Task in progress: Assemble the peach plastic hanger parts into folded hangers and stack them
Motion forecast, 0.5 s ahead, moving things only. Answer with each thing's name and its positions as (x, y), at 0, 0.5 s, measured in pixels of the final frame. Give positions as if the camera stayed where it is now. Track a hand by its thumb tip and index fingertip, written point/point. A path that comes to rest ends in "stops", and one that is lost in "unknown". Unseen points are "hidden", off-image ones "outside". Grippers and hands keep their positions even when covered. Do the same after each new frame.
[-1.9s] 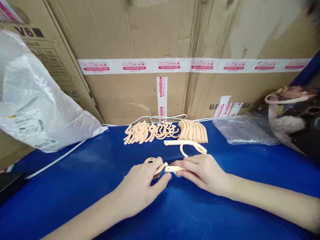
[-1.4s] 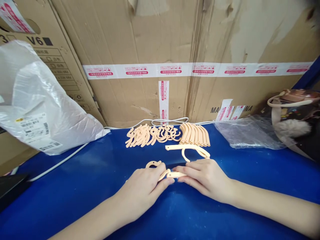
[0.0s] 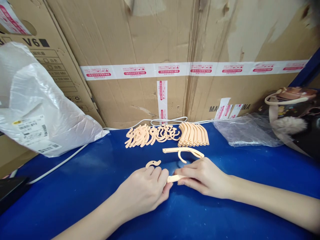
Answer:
peach folding hanger body with hook: (193, 153) (183, 160)
right hand: (181, 182)/(174, 178) (188, 161)/(183, 160)

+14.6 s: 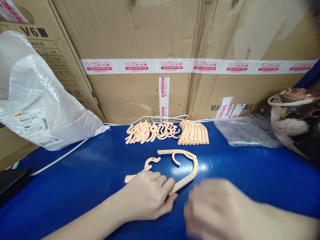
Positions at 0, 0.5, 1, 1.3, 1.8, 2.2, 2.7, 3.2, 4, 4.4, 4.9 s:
peach folding hanger body with hook: (194, 162) (195, 166) (199, 170) (199, 170) (198, 171) (197, 172) (198, 174) (196, 189) (175, 206) (159, 180) (149, 179)
small curved peach hanger end piece: hidden hidden (168, 169) (173, 169) (179, 172) (185, 180) hidden hidden (164, 179) (168, 162) (163, 156)
small curved peach hanger end piece: (147, 165) (147, 165) (147, 165) (147, 165) (147, 165) (147, 165) (147, 165) (147, 165) (172, 149) (194, 161) (192, 170)
left hand: (174, 190)/(166, 192) (166, 199)/(168, 199) (169, 177)/(174, 173) (169, 182)/(180, 174) (175, 198)/(184, 185) (179, 205)/(187, 194) (173, 202)/(191, 196) (164, 199)/(180, 203) (160, 186)/(157, 186) (162, 166)/(163, 167) (155, 160)/(159, 160)
right hand: (192, 198)/(188, 202) (190, 157)/(187, 155) (193, 159)/(193, 159) (195, 161)/(191, 156) (192, 162)/(190, 157) (192, 163)/(190, 158) (192, 166)/(189, 161) (190, 170)/(190, 173) (176, 139)/(178, 141) (191, 156)/(188, 160) (189, 167)/(188, 174)

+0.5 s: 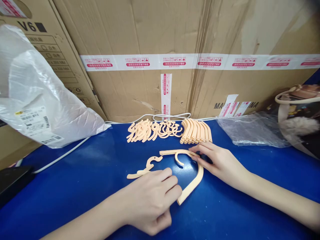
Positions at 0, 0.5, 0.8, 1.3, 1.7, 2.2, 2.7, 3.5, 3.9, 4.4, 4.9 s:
peach folding hanger body with hook: (199, 167) (203, 171) (203, 171) (202, 171) (201, 173) (203, 175) (200, 191) (178, 208) (162, 180) (151, 179) (170, 182)
small curved peach hanger end piece: hidden (171, 170) (176, 170) (182, 172) (189, 181) hidden hidden (167, 179) (170, 162) (165, 156) hidden
small curved peach hanger end piece: (148, 166) (148, 166) (148, 166) (148, 166) (148, 166) (148, 166) (148, 166) (175, 149) (199, 162) (196, 171) (193, 163)
left hand: (169, 201)/(171, 201) (172, 178)/(177, 174) (172, 183)/(184, 175) (178, 200)/(188, 186) (183, 207)/(191, 195) (177, 204)/(195, 198) (167, 201)/(184, 205) (163, 186)/(159, 187) (165, 166)/(165, 167) (158, 160)/(162, 159) (172, 175)/(171, 166)
right hand: (194, 157)/(190, 155) (197, 159)/(197, 159) (198, 161)/(194, 156) (195, 162)/(193, 157) (196, 163)/(194, 158) (196, 166)/(192, 161) (194, 171)/(193, 174) (179, 139)/(181, 141) (196, 157)/(192, 160) (193, 168)/(192, 175) (192, 167)/(184, 163)

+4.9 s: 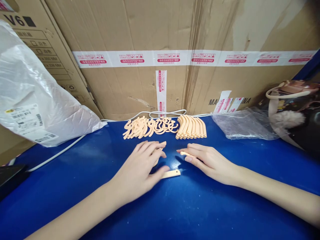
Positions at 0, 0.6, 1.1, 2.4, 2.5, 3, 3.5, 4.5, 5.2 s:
peach folding hanger body with hook: (164, 173) (166, 165) (168, 166) (173, 168) (173, 168) (173, 169) (174, 170) (159, 175) (152, 170)
small curved peach hanger end piece: (185, 154) (185, 155) (190, 160) (187, 168) (187, 168) (192, 169) (193, 170) stops
left hand: (166, 167)/(166, 158) (171, 169)/(166, 172) (173, 168)/(171, 168) (174, 173)/(180, 167) (174, 174)/(180, 168) (174, 174)/(176, 173) (175, 173)/(176, 177) (173, 174)/(172, 165) (161, 161)/(169, 150)
right hand: (185, 158)/(178, 155) (186, 154)/(183, 159) (184, 165)/(182, 166) (186, 168)/(186, 164) (186, 168)/(186, 164) (187, 170)/(184, 164) (185, 171)/(182, 166) (184, 171)/(187, 173) (185, 170)/(188, 172)

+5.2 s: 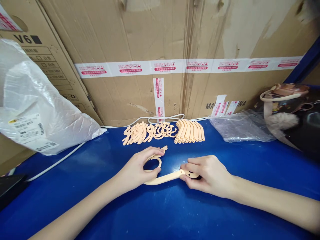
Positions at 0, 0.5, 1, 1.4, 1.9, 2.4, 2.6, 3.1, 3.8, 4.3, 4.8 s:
peach folding hanger body with hook: (151, 176) (148, 179) (148, 175) (151, 181) (158, 176) (171, 179) (175, 178) (177, 183) (173, 161) (172, 162) (142, 162)
small curved peach hanger end piece: hidden hidden hidden hidden hidden (162, 164) (165, 168) (166, 171) (163, 154) (163, 156) (129, 156)
small curved peach hanger end piece: (192, 175) (190, 181) (174, 158) (173, 179) (179, 172) (175, 159) (173, 158) (164, 184) (163, 167) (162, 169) (130, 167)
left hand: (159, 167)/(167, 156) (157, 161)/(159, 155) (156, 160)/(159, 156) (156, 158)/(158, 157) (153, 158)/(161, 155) (156, 167)/(167, 161) (158, 173)/(170, 163) (169, 198)/(175, 166) (167, 176)/(164, 155) (167, 175)/(165, 158) (133, 171)/(136, 156)
right hand: (182, 175)/(187, 177) (187, 185)/(184, 185) (187, 167)/(174, 168) (184, 197)/(182, 192) (193, 175)/(179, 177) (186, 163)/(181, 164) (184, 162)/(182, 164) (185, 157)/(190, 166) (185, 154)/(182, 142) (184, 156)/(181, 143) (189, 152)/(187, 161)

